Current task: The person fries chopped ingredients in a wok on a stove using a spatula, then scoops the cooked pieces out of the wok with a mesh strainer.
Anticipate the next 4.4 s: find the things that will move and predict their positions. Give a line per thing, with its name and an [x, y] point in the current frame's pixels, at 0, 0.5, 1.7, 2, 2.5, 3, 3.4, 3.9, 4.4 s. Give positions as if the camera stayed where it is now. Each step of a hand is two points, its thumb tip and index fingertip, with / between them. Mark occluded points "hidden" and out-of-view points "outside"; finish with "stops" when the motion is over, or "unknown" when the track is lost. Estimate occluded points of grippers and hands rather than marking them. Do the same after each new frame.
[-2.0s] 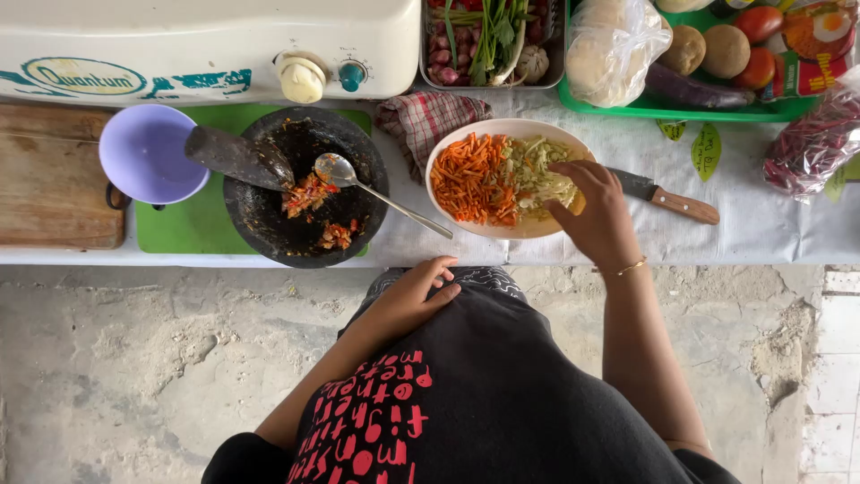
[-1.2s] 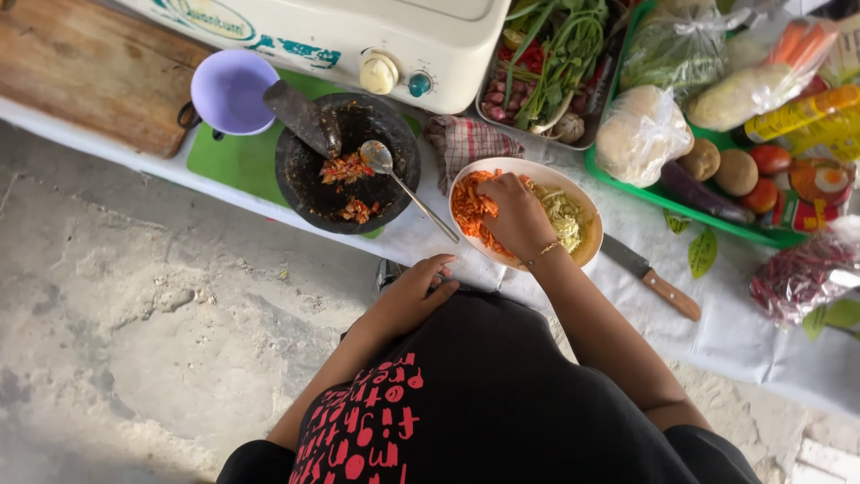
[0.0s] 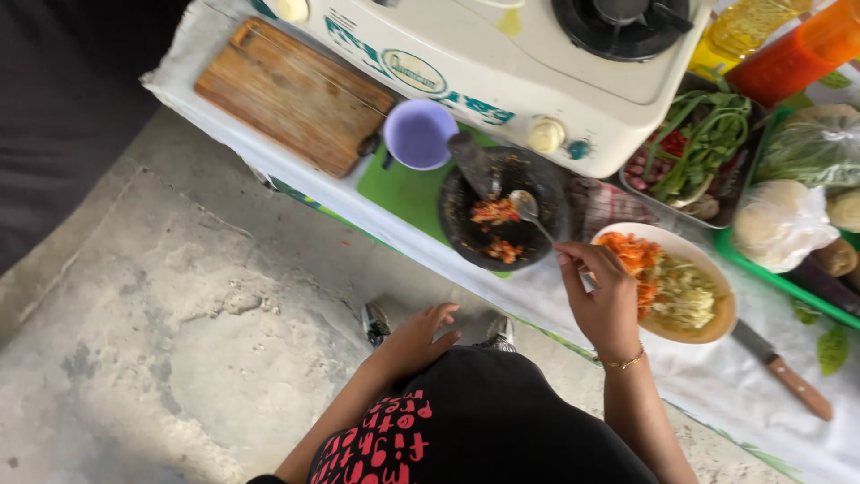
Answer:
left hand: [457, 335]/[455, 306] [394, 309]/[397, 284] [242, 161]/[253, 157] [223, 153]/[229, 146] [201, 132]/[205, 122] [179, 99]/[179, 92] [177, 95]/[178, 88] [174, 93]/[176, 88] [170, 87]/[174, 84]
right hand: [562, 257]/[559, 244] [455, 243]/[455, 230] [312, 20]/outside outside outside outside outside outside outside

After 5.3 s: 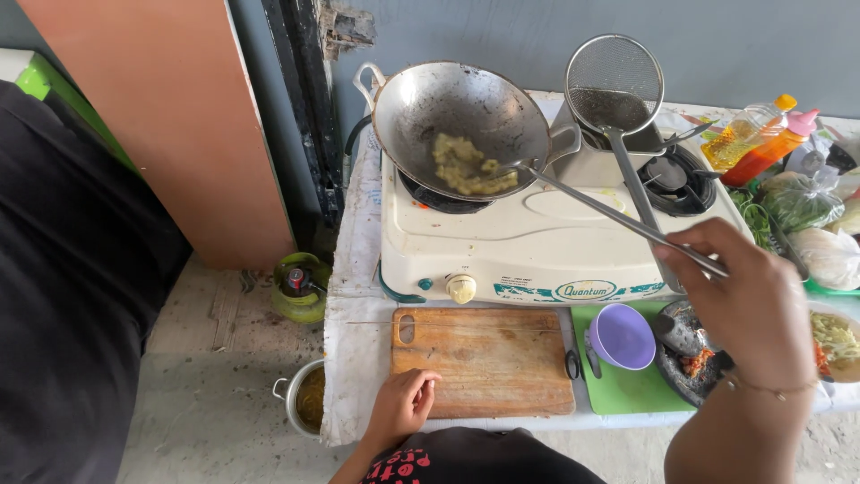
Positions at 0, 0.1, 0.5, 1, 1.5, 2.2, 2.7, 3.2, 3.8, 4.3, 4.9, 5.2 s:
long-handled metal spatula: [598, 206] [609, 207] [540, 201] [507, 148] [518, 173] [585, 222] [513, 159] [520, 174] [600, 219] [522, 179] [508, 158] [539, 191]
chopped pale yellow garlic pieces: [466, 165] [460, 157] [448, 147] [445, 141] [455, 160] [452, 150] [445, 140] [461, 167] [458, 162] [432, 144] [450, 154] [454, 171]
right hand: [666, 253]/[681, 241] [682, 261]/[696, 253] [579, 239]/[592, 227] [542, 187]/[550, 177] [559, 210]/[568, 202] [639, 262]/[646, 247] [553, 197]/[561, 188] [555, 212]/[562, 203] [655, 261]/[663, 244] [563, 215]/[568, 204] [542, 194]/[549, 187] [587, 228]/[591, 216]

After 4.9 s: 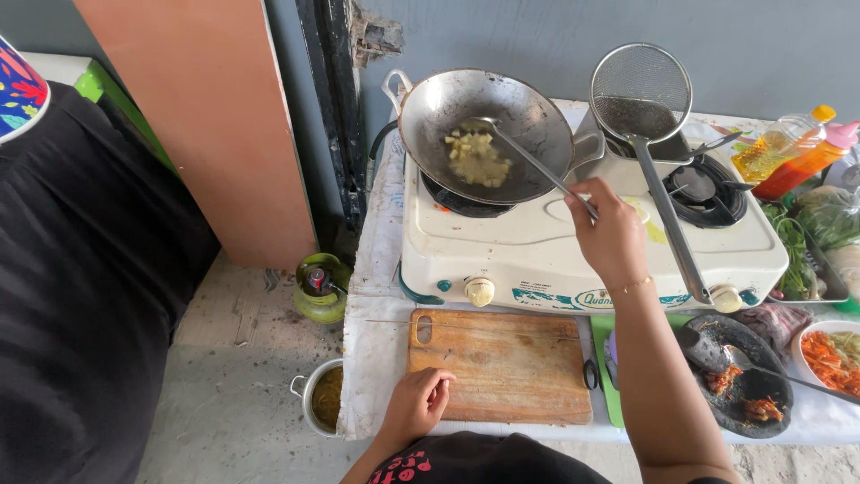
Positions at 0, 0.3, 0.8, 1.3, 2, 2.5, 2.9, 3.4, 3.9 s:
long-handled metal spatula: [535, 163] [565, 195] [576, 216] [551, 167] [571, 198] [602, 227] [538, 193] [524, 171] [531, 205]
chopped pale yellow garlic pieces: [477, 157] [481, 173] [484, 151] [493, 149] [519, 178] [499, 152] [484, 145] [478, 152] [475, 167]
left hand: [446, 385]/[451, 379] [445, 387]/[449, 381] [446, 384]/[449, 377] [442, 379]/[443, 372] [444, 375]/[442, 372] [439, 370]/[439, 361] [436, 371]/[437, 368] [435, 371]/[433, 374] [430, 368]/[430, 368]
right hand: [569, 200]/[575, 193] [614, 234]/[619, 223] [618, 255]/[625, 238] [591, 210]/[592, 193] [615, 238]/[609, 215] [661, 275]/[660, 249] [573, 243]/[577, 222] [551, 224]/[555, 205] [566, 262]/[568, 238]

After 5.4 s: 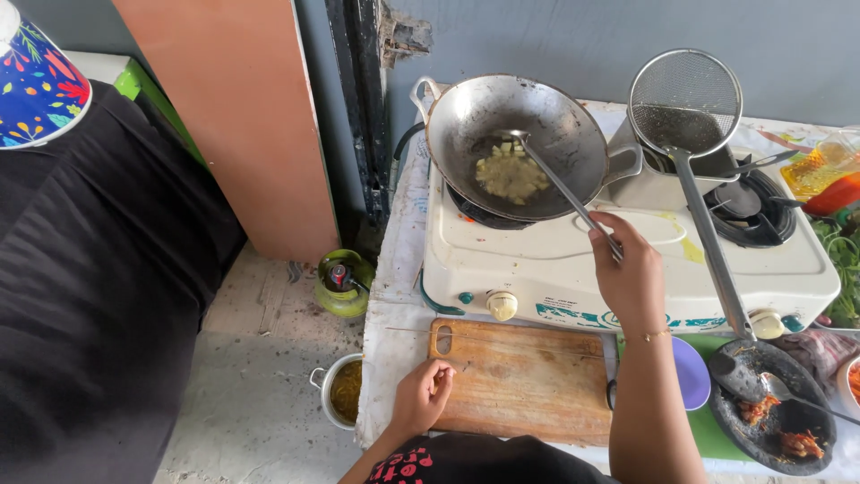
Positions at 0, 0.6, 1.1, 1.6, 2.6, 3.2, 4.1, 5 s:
long-handled metal spatula: [560, 186] [644, 242] [575, 210] [558, 165] [665, 254] [562, 203] [552, 161] [645, 247]
chopped pale yellow garlic pieces: [511, 173] [507, 171] [499, 154] [507, 159] [509, 168] [502, 151] [507, 166] [519, 184]
right hand: [592, 230]/[595, 212] [711, 307]/[711, 278] [611, 260]/[614, 236] [588, 212]/[594, 195] [728, 315]/[736, 292] [598, 257]/[600, 234] [582, 207]/[585, 188] [708, 317]/[710, 285]

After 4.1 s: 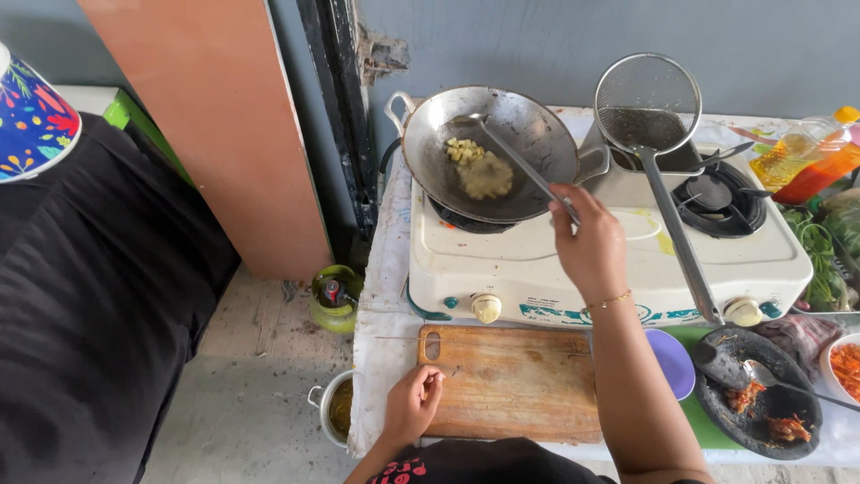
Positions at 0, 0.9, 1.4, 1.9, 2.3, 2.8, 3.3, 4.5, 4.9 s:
long-handled metal spatula: [521, 163] [609, 237] [566, 235] [530, 177] [521, 175] [570, 229] [595, 250] [520, 170] [546, 210]
chopped pale yellow garlic pieces: [480, 169] [490, 186] [482, 172] [476, 163] [487, 181] [488, 185] [475, 165] [484, 172] [485, 175]
right hand: [552, 204]/[554, 187] [669, 300]/[670, 270] [612, 284]/[613, 259] [564, 217]/[567, 201] [551, 214]/[553, 196] [614, 279]/[614, 255] [650, 307]/[652, 279] [552, 213]/[554, 197] [582, 253]/[584, 233]

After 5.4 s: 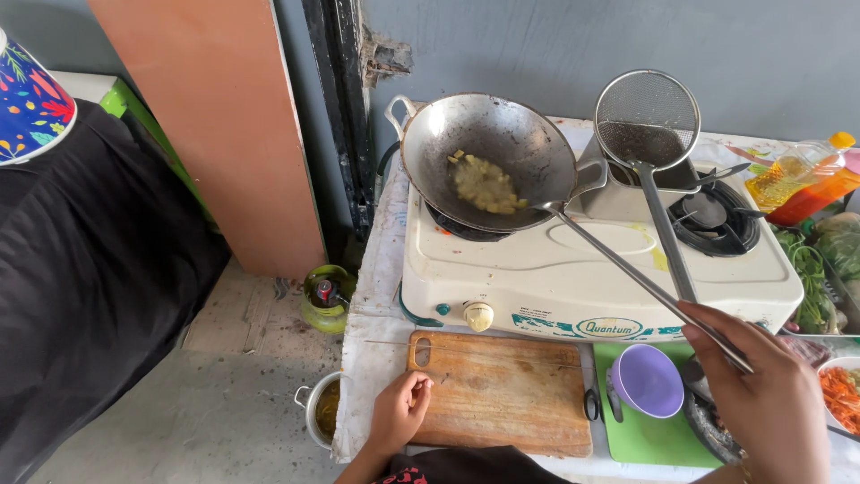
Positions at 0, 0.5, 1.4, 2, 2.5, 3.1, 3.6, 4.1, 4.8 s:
long-handled metal spatula: [629, 269] [552, 228] [523, 178] [579, 246] [616, 269] [541, 203] [532, 190] [588, 242] [571, 245]
chopped pale yellow garlic pieces: [485, 184] [477, 175] [483, 181] [488, 195] [477, 176] [476, 168] [496, 194] [519, 207] [507, 181]
right hand: [686, 333]/[690, 305] [592, 278]/[595, 256] [552, 222]/[556, 206] [623, 299]/[626, 275] [667, 330]/[671, 303] [577, 246]/[579, 231] [566, 231]/[566, 216] [639, 288]/[635, 266] [607, 294]/[607, 271]

